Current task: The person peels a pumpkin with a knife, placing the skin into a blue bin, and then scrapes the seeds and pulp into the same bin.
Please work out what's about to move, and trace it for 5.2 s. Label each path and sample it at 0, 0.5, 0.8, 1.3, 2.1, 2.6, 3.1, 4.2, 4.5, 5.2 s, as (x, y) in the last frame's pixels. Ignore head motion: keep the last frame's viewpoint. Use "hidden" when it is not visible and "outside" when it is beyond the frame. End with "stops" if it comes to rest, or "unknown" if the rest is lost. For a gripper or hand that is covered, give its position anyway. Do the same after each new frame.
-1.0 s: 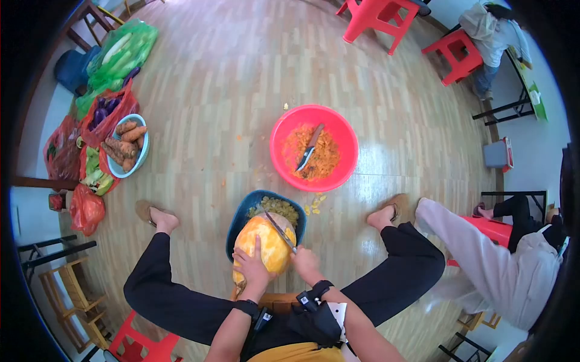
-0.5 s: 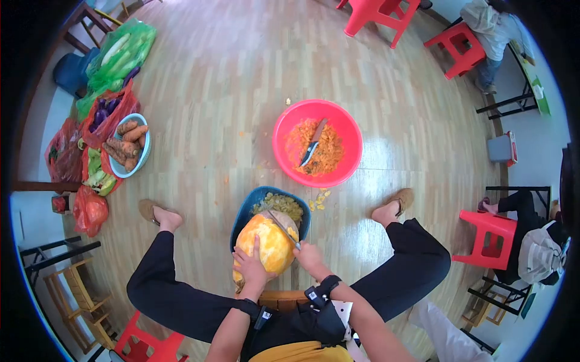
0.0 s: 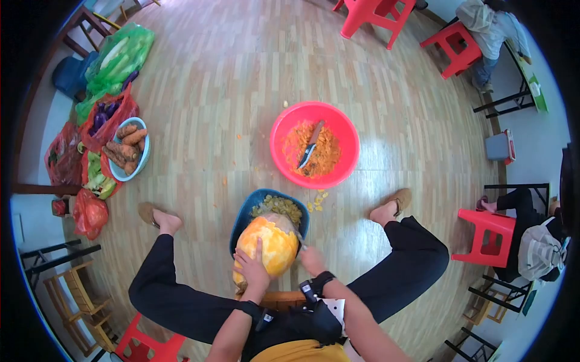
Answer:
steel kitchen knife: (297, 235) (285, 238) (285, 239) (284, 236) (285, 230) (284, 235) (287, 231) (299, 233) (300, 238) (285, 232)

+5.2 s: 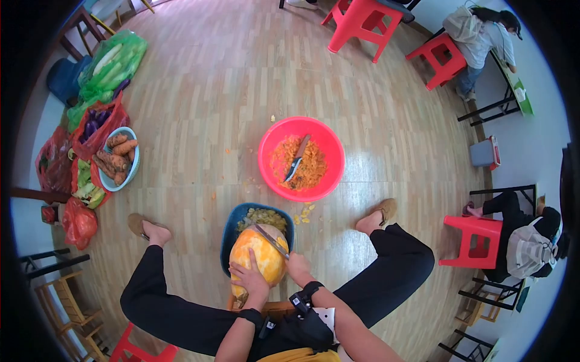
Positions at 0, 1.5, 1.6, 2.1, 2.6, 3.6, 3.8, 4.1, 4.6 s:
steel kitchen knife: (274, 243) (287, 241) (286, 242) (278, 245) (289, 243) (279, 247) (275, 244) (270, 237) (278, 245)

